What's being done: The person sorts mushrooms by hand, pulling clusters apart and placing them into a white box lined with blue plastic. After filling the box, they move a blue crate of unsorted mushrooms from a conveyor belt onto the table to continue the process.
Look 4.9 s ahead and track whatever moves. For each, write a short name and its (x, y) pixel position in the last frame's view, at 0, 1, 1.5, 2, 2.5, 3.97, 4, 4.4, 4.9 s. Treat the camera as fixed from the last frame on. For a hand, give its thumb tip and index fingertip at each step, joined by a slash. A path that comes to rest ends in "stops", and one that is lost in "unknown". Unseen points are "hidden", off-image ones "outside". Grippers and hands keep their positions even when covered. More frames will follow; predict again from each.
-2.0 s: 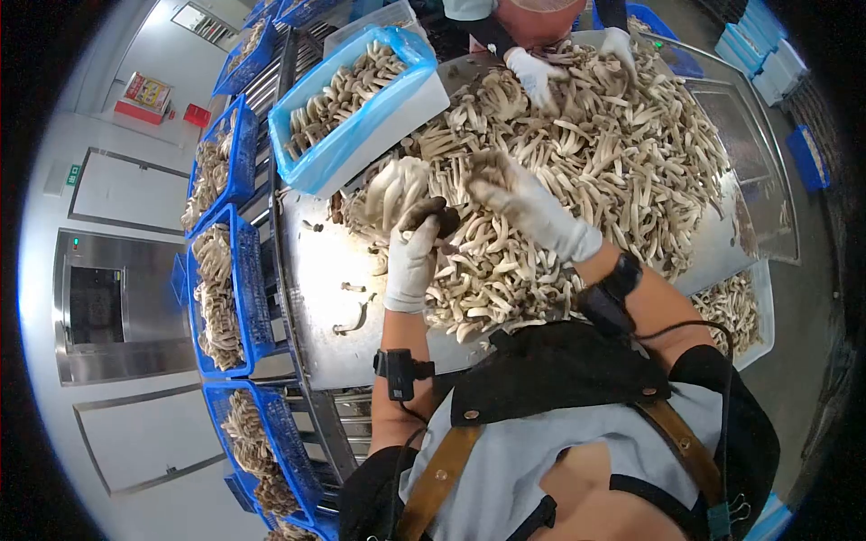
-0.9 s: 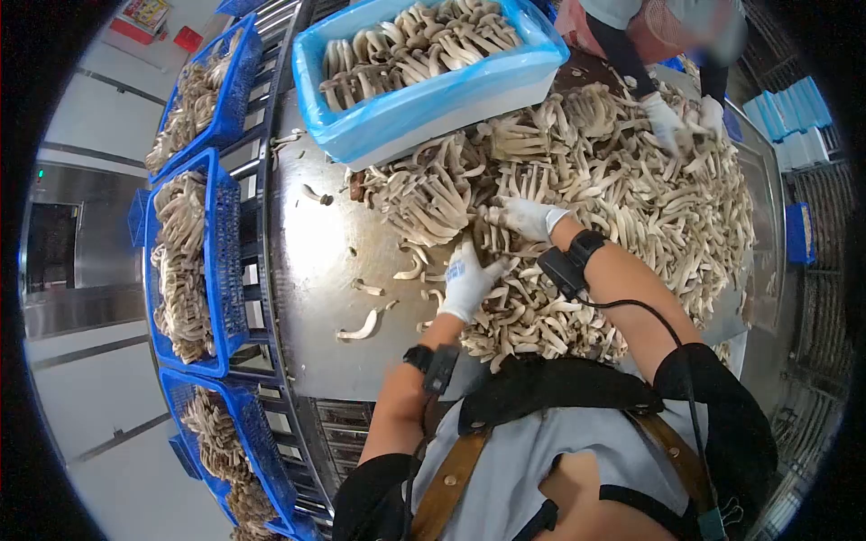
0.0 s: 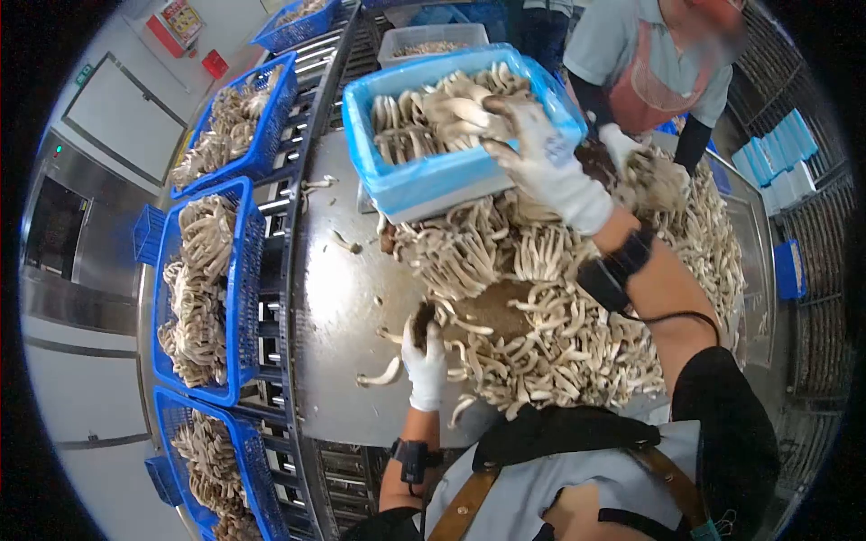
small bunch of pale mushrooms: (467, 111) (492, 109) (492, 109) (492, 109) (492, 109) hidden hidden hidden hidden
bunch of brown-capped mushrooms: (544, 253) (544, 253) (544, 253) (627, 236) (671, 278) (660, 363) (663, 359) (666, 361) hidden
left hand: (430, 324)/(422, 306) (469, 140)/(454, 118) (556, 251)/(531, 229) (617, 255)/(608, 247) (677, 318)/(669, 284) (676, 375)/(667, 364) (673, 377)/(664, 365) (660, 377)/(653, 369) (655, 377)/(648, 365)
right hand: (491, 150)/(491, 110) (600, 371)/(605, 349) (595, 367)/(590, 351) (645, 277)/(642, 261) (689, 308)/(678, 263) (673, 354)/(669, 340) (672, 356)/(668, 341) (680, 366)/(671, 333) (673, 369)/(670, 326)

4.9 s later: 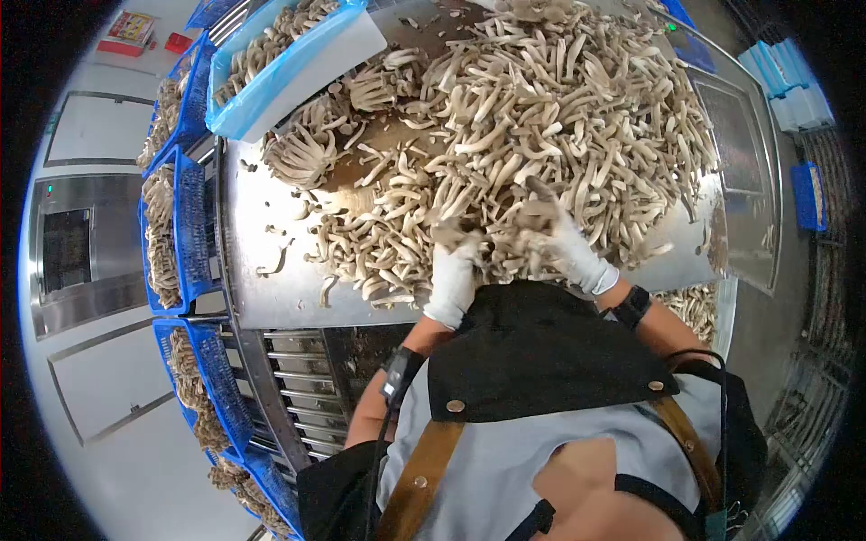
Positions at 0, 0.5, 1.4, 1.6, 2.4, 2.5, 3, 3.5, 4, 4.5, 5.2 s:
handful of long-stemmed mushrooms: hidden hidden hidden (503, 197) (508, 200) (505, 202) (508, 209) (487, 190) (511, 185) (508, 106) (459, 141)
left hand: (496, 254)/(492, 239) (503, 255)/(493, 225) (468, 213)/(469, 198) (461, 219)/(458, 200) (484, 224)/(484, 211) (488, 224)/(491, 212) (501, 243)/(506, 235) (451, 231)/(448, 215) (489, 195)/(490, 176) (504, 110)/(492, 95) (491, 159)/(467, 126)
right hand: (517, 244)/(526, 188) (513, 223)/(535, 162) (493, 219)/(492, 184) (495, 217)/(489, 183) (505, 214)/(500, 194) (509, 216)/(500, 198) (506, 233)/(500, 184) (489, 215)/(481, 152) (524, 228)/(525, 196) (519, 112)/(525, 94) (500, 145)/(516, 109)

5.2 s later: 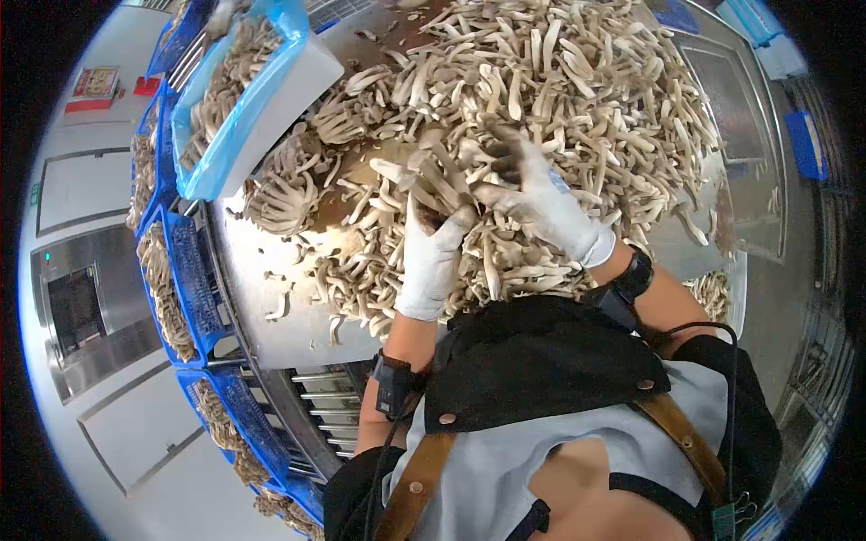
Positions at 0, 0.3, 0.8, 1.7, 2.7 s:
handful of long-stemmed mushrooms: (436, 179) (446, 194) (381, 195) (250, 70) (250, 58)
left hand: (471, 210)/(440, 169) (453, 232)/(436, 203) (370, 251)/(330, 221) (322, 244)/(309, 224) (352, 125)/(377, 130)
right hand: (479, 193)/(492, 138) (454, 226)/(449, 193) (340, 222)/(344, 205) (215, 107)/(228, 79) (432, 135)/(421, 136)

